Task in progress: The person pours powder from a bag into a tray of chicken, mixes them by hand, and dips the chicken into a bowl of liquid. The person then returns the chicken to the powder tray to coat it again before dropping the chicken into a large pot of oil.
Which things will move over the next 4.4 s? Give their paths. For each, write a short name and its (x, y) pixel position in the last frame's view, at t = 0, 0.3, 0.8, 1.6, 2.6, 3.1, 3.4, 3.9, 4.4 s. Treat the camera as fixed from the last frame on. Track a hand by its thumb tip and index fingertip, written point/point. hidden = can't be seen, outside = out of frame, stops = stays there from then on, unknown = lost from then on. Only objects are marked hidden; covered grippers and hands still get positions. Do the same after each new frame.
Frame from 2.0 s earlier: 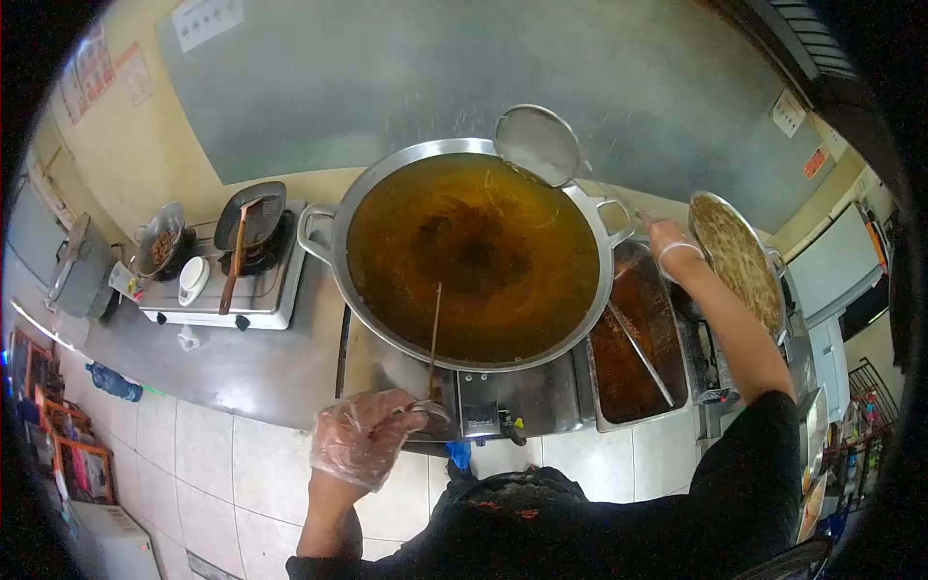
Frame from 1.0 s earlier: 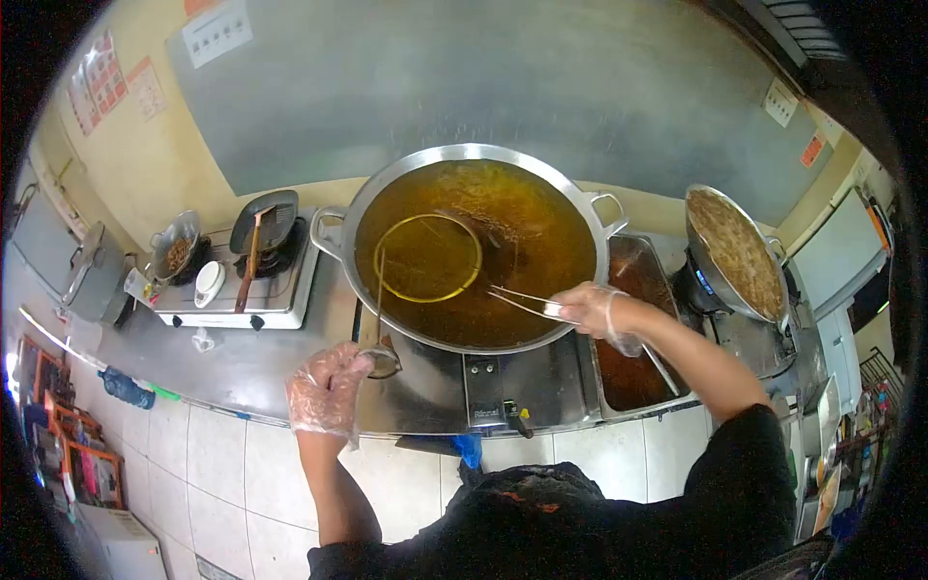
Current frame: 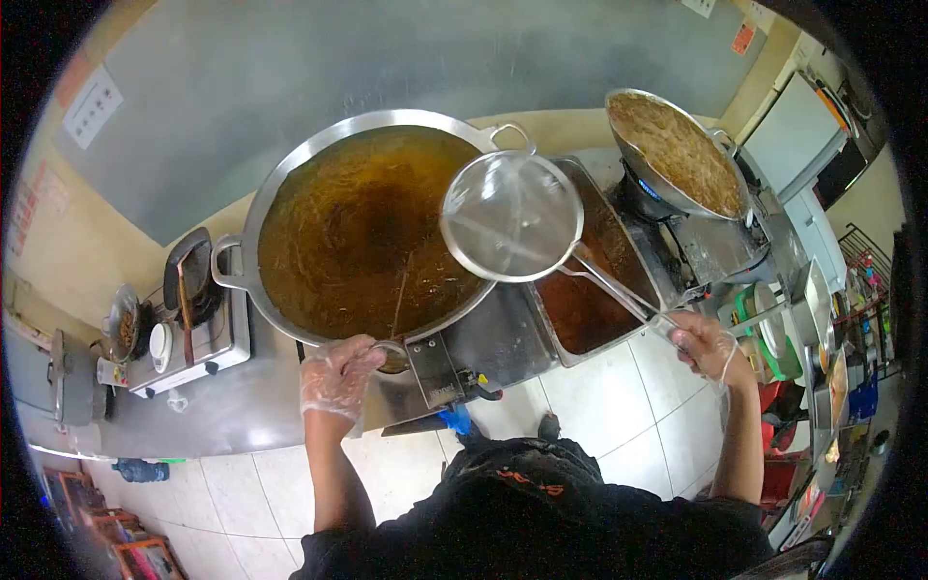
metal mesh strainer: (513, 217) (633, 194) (651, 248) hidden hidden hidden hidden hidden hidden
metal probe thermometer: (392, 345) (422, 337) (532, 349) hidden hidden hidden hidden hidden hidden
black plastic bag: hidden (784, 415) (784, 415) (784, 415) (778, 433) (769, 367) stops
yellow-handled scissors: hidden hidden hidden (799, 533) (741, 575) (746, 565) (785, 549) (819, 487) (843, 466)
left hand: (380, 358)/(368, 344) (415, 341)/(404, 329) (560, 348)/(545, 345) (725, 367)/(717, 368) (792, 411)/(787, 410) (778, 354)/(774, 354) (783, 354)/(782, 348) (810, 404)/(806, 406) (858, 428)/(857, 425)
right hand: (673, 334)/(664, 322) (689, 332)/(683, 309) (663, 400)/(657, 385) (771, 475)/(762, 482) (755, 560)/(750, 567) (758, 556)/(756, 560) (794, 533)/(793, 536) (819, 482)/(818, 485) (835, 466)/(832, 471)

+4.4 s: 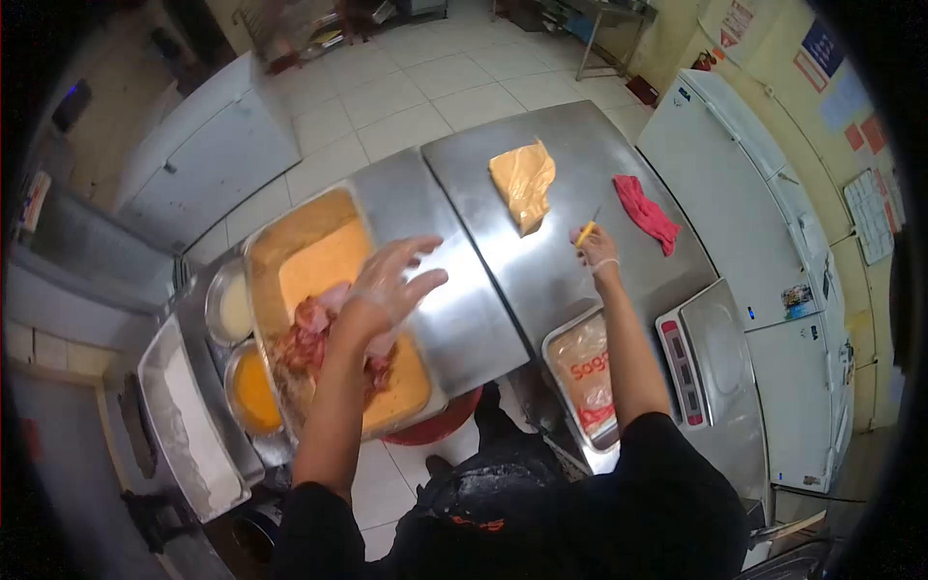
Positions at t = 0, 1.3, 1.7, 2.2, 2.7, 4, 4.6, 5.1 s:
yellow-handled scissors: (587, 231) (551, 242) (378, 300) (256, 367) (210, 383) (215, 307) (258, 293) (376, 303)
clear plastic bag of orange powder: (523, 184) (495, 268) (368, 306) (303, 359) (287, 341) (277, 296) (278, 296) (261, 281)
left hand: (447, 275)/(435, 245) (492, 272)/(471, 238) (362, 302)/(340, 272) (276, 339)/(259, 321) (254, 327)/(243, 313) (241, 261)/(240, 250) (243, 269)/(240, 261) (217, 252)/(213, 242)
right hand: (571, 234)/(579, 231) (508, 273)/(506, 237) (361, 308)/(366, 266) (357, 335)/(320, 272) (315, 321)/(297, 278) (287, 292)/(276, 252) (338, 286)/(331, 243) (394, 305)/(391, 296)

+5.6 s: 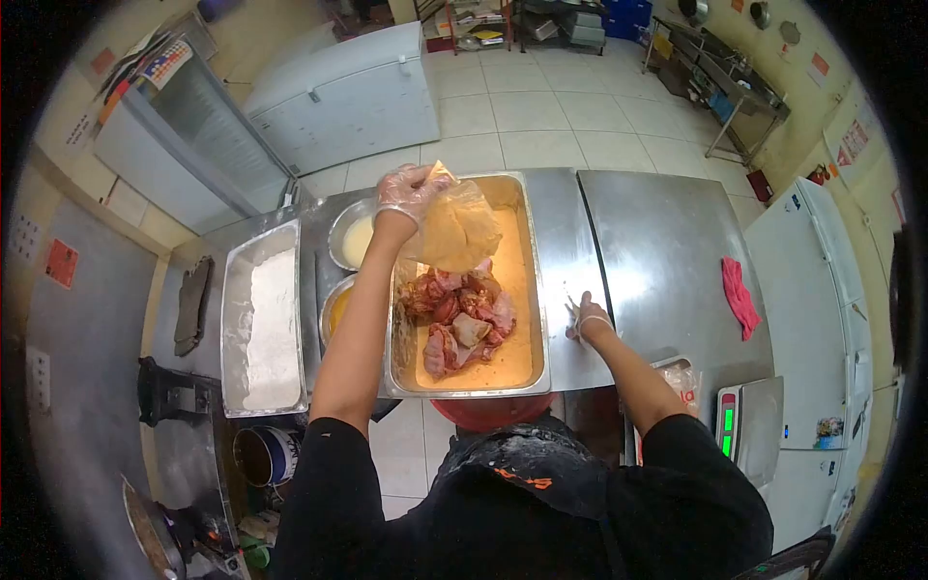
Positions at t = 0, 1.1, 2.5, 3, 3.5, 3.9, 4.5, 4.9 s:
clear plastic bag of orange powder: (454, 223) (437, 231) (415, 267) (447, 255) (435, 260) (433, 251) (457, 263) (433, 250)
left hand: (446, 182)/(439, 173) (447, 168)/(435, 166) (400, 279)/(373, 264) (449, 261)/(427, 221) (398, 237)/(386, 221) (408, 239)/(396, 222) (455, 216)/(434, 211) (395, 207)/(388, 208)
right hand: (570, 333)/(585, 310) (452, 236)/(459, 238) (473, 258)/(474, 260) (449, 240)/(451, 211) (435, 218)/(438, 202) (429, 215)/(429, 204) (476, 236)/(474, 208) (511, 259)/(510, 241)

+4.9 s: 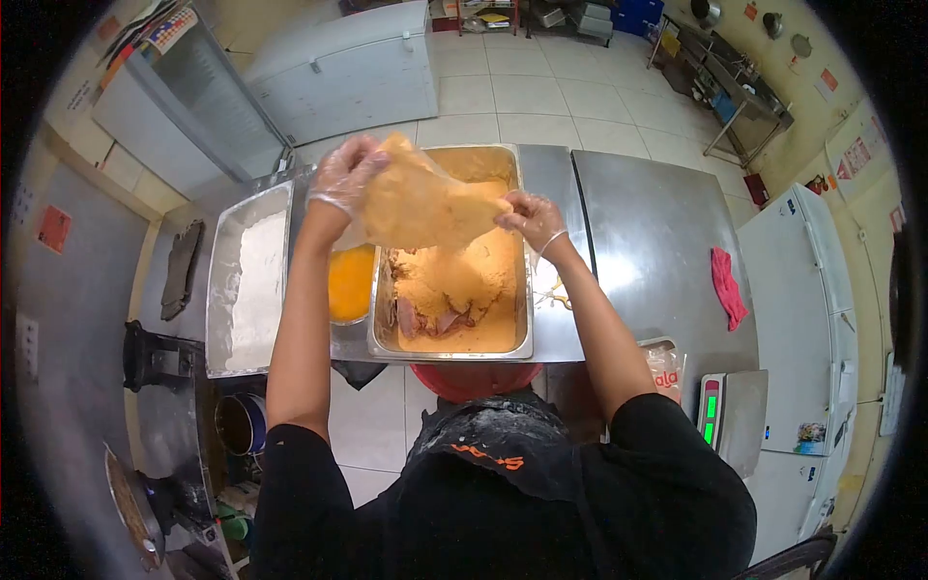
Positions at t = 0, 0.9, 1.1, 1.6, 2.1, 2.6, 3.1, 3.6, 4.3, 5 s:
clear plastic bag of orange powder: (423, 203) (404, 186) (407, 175) (424, 173) (422, 176) (428, 176) (433, 180) (463, 250) (361, 435) hidden
left hand: (389, 155)/(383, 157) (356, 141)/(351, 137) (364, 126)/(358, 126) (382, 130)/(374, 130) (372, 130)/(364, 132) (375, 138)/(366, 141) (391, 147)/(379, 146) (475, 292)/(477, 282) (362, 560)/(364, 559) (355, 562)/(353, 561)
right hand: (500, 220)/(500, 204) (494, 181)/(495, 182) (497, 178)/(501, 173) (513, 182)/(511, 179) (527, 172)/(520, 168) (515, 169)/(513, 168) (502, 163)/(499, 160) (503, 214)/(494, 215) (375, 431)/(375, 413) (372, 336)/(377, 327)

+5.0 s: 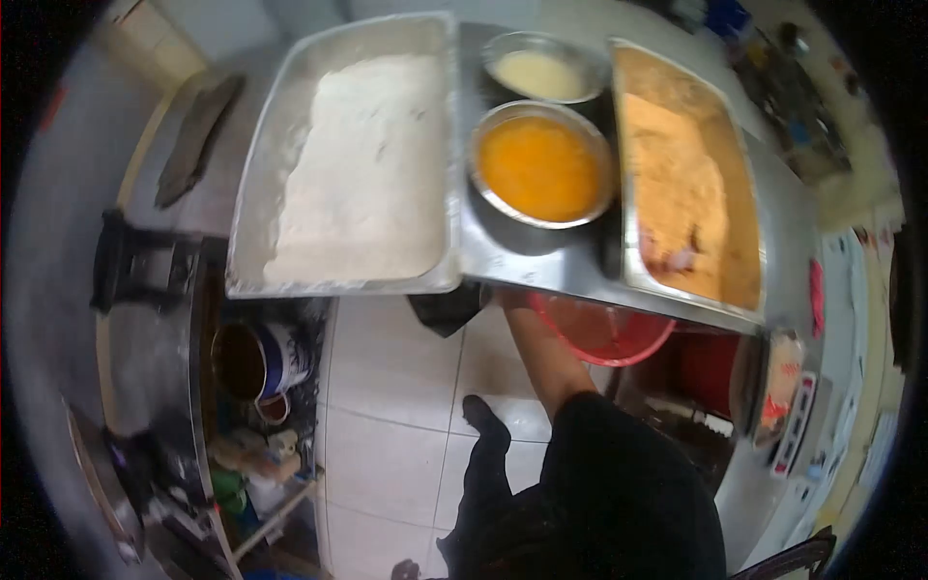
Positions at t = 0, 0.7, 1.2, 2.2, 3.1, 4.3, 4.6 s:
pile of raw chicken pieces: (671, 249) (667, 236) (654, 226) (644, 198) (649, 228) (665, 193) (657, 197)
left hand: (413, 559)/(405, 556) (677, 207)/(635, 154) (667, 178)/(645, 176) (649, 125)/(613, 148) (652, 215)/(635, 248) (665, 141)/(635, 114) (664, 146)/(637, 128)
right hand: (493, 257)/(499, 246) (706, 208)/(714, 184) (699, 197)/(691, 204) (678, 142)/(669, 151) (694, 230)/(680, 245) (701, 115)/(700, 131) (683, 112)/(677, 130)

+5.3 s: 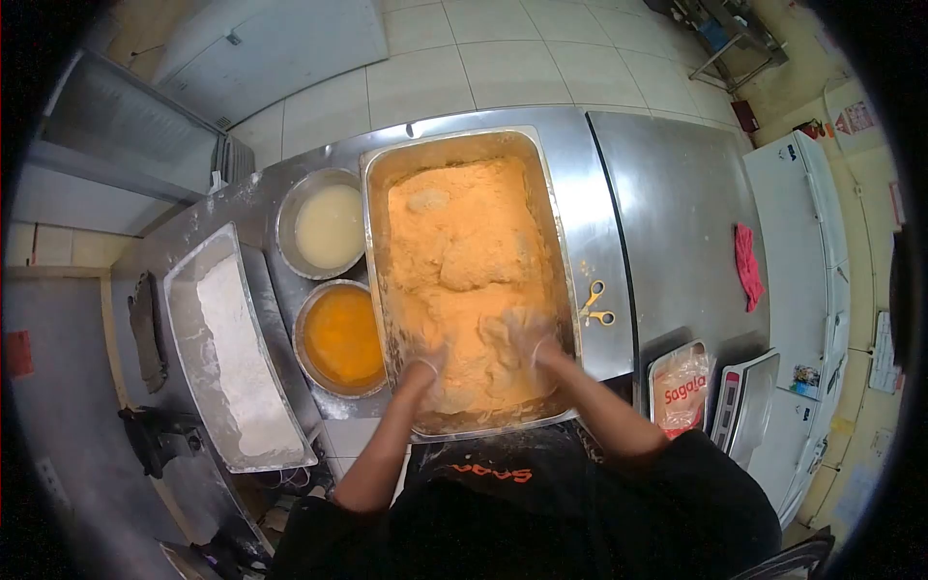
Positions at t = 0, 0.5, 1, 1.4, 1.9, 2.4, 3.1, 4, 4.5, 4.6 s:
pile of raw chicken pieces: (476, 319) (484, 309) (459, 294) (470, 302) (472, 338) (477, 310) (469, 271) (473, 316) (477, 320) (471, 306)
left hand: (451, 336)/(413, 324) (479, 355)/(437, 328) (465, 378)/(444, 352) (481, 342)/(470, 321) (444, 380)/(439, 370) (436, 283)/(421, 286) (445, 208)/(424, 227) (426, 318)/(430, 330) (441, 301)/(402, 291) (438, 259)/(411, 266)
right hand: (493, 315)/(510, 300) (486, 360)/(502, 339) (494, 366)/(494, 357) (508, 353)/(509, 347) (519, 378)/(521, 355) (500, 267)/(529, 259) (455, 213)/(462, 221) (513, 322)/(521, 315) (519, 307)/(532, 281) (494, 255)/(512, 256)

